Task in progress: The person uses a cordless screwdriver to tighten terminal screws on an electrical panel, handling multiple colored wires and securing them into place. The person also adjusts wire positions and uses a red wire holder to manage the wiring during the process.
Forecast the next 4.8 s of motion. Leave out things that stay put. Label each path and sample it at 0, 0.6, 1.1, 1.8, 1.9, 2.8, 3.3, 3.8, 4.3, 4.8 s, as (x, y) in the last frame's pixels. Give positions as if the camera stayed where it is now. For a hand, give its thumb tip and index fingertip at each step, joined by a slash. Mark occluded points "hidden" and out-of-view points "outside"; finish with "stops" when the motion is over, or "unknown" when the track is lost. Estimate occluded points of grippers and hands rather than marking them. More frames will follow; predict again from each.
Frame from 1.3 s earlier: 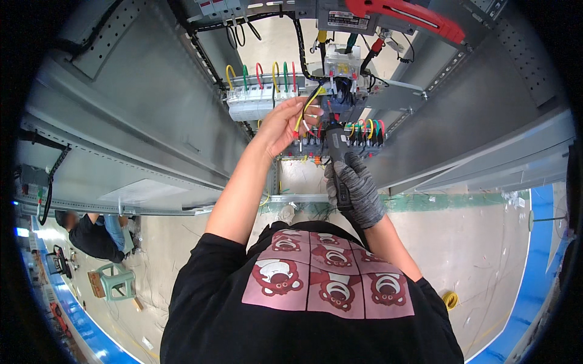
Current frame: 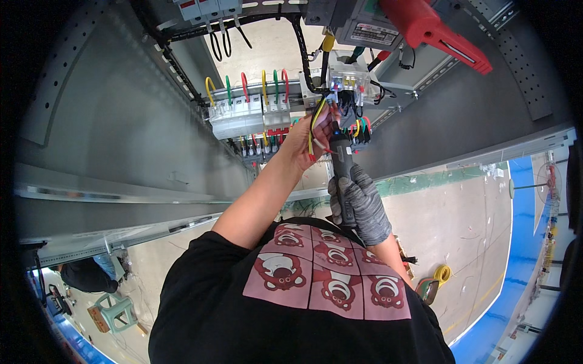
gray cordless screwdriver: (343, 169) (344, 170) (344, 168) (342, 169) (342, 169) (341, 171) (341, 174) (337, 200) (348, 218) (356, 219)
thin black wire with white sleeve: hidden hidden hidden hidden hidden hidden hidden (334, 133) (335, 158) (350, 161)
left hand: (324, 106)/(332, 106) (325, 105)/(330, 107) (325, 103)/(330, 104) (326, 105)/(333, 106) (326, 106)/(333, 106) (326, 105)/(336, 110) (326, 108)/(335, 114) (318, 130)/(328, 131) (327, 152)/(341, 151) (324, 177)/(322, 174)
right hand: (342, 178)/(337, 171) (343, 176)/(340, 173) (354, 187)/(339, 160) (344, 185)/(338, 161) (344, 185)/(338, 162) (343, 188)/(337, 165) (344, 190)/(336, 170) (327, 183)/(337, 153) (337, 181)/(335, 155) (349, 180)/(351, 154)

